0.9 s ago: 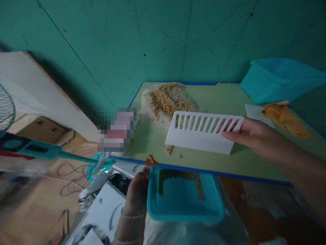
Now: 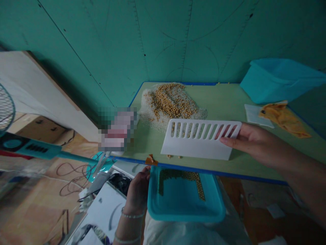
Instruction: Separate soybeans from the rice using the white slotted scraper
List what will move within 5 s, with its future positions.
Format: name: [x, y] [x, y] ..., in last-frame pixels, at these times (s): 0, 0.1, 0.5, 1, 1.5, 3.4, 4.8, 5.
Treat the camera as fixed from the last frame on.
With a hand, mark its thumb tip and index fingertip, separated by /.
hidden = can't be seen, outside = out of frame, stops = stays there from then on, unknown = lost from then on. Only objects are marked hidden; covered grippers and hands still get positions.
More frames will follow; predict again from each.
white slotted scraper: [201, 140] [201, 139] [201, 142] [204, 143] [208, 150] [200, 149] [236, 128] [234, 131]
right hand: [218, 140]/[215, 135] [219, 140]/[215, 134] [218, 143]/[214, 137] [222, 143]/[218, 138] [228, 149]/[222, 145] [220, 148]/[215, 144] [250, 129]/[249, 122] [250, 133]/[250, 127]

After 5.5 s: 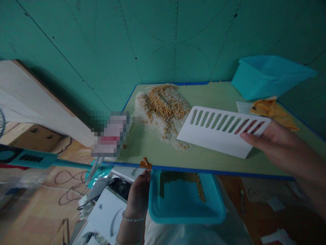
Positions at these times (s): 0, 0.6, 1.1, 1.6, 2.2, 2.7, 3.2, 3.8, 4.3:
white slotted scraper: [222, 131] [221, 139] [220, 140] [219, 145] [218, 150] [217, 154] [217, 129] [198, 111] [198, 128]
right hand: [237, 133]/[236, 128] [238, 139]/[232, 133] [239, 141]/[234, 135] [238, 144]/[233, 138] [237, 148]/[233, 140] [237, 153]/[232, 147] [229, 130]/[231, 125] [211, 109]/[214, 106] [213, 125]/[214, 119]

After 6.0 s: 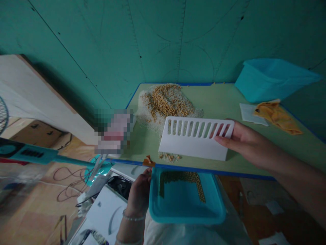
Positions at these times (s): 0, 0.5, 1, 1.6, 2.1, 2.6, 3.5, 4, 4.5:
white slotted scraper: [196, 138] [197, 142] [220, 144] [219, 150] [210, 143] [206, 140] [204, 148] [204, 147] [197, 147]
shallow teal tray with soybeans: [187, 195] [185, 194] [185, 195] [185, 195] [184, 195] [184, 195] [184, 193] [180, 192] [175, 191]
right hand: [212, 138]/[211, 131] [213, 142]/[213, 134] [241, 144]/[234, 136] [238, 149]/[233, 142] [224, 141]/[222, 136] [222, 140]/[221, 133] [222, 145]/[218, 139] [223, 146]/[217, 137] [213, 144]/[210, 137]

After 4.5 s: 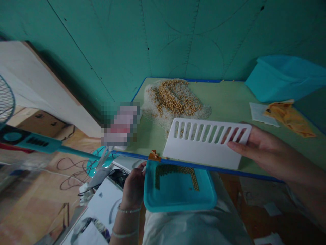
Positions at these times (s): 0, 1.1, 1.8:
white slotted scraper: [206, 144] [202, 144] [191, 127]
left hand: [144, 173]/[146, 165] [141, 172]/[142, 163] [150, 166]/[152, 159]
right hand: [225, 141]/[220, 134] [220, 142]/[217, 136] [206, 124]/[206, 119]

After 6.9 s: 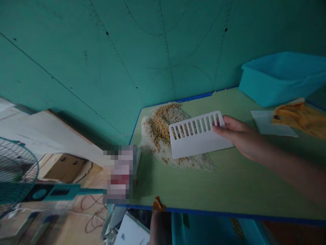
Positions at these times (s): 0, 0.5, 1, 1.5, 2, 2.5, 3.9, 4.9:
white slotted scraper: [200, 136] [202, 141] [202, 143] [205, 144] [211, 149] [209, 154] [217, 171] [227, 187]
shallow teal tray with soybeans: [217, 231] [221, 240] outside outside outside outside outside outside
right hand: [210, 128]/[211, 126] [213, 131]/[213, 130] [214, 135]/[214, 133] [219, 139]/[218, 135] [226, 142]/[225, 140] [223, 147]/[224, 143] [235, 164]/[235, 163] [254, 186]/[246, 174]

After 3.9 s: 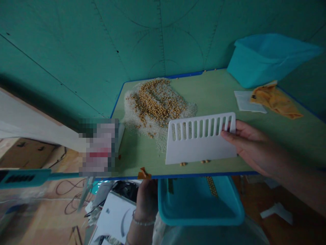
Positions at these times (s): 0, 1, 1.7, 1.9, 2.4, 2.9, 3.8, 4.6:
white slotted scraper: [202, 140] [208, 152] [217, 135] [210, 127] [191, 131] [191, 137] [197, 153] [217, 123]
shallow teal tray with soybeans: [199, 199] [201, 198] [199, 199] [197, 199] [192, 198] [191, 198] [194, 198] [194, 198]
left hand: [155, 175]/[159, 168] [157, 175]/[159, 169] [152, 173]/[155, 166] [153, 176]/[156, 170] [150, 177]/[152, 172] [149, 177]/[150, 173] [152, 179]/[149, 181] [151, 178]/[151, 169]
right hand: [219, 131]/[218, 131] [231, 148]/[225, 140] [241, 135]/[239, 126] [225, 124]/[226, 117] [207, 125]/[208, 121] [208, 130]/[206, 127] [216, 145]/[211, 141] [233, 125]/[229, 115]

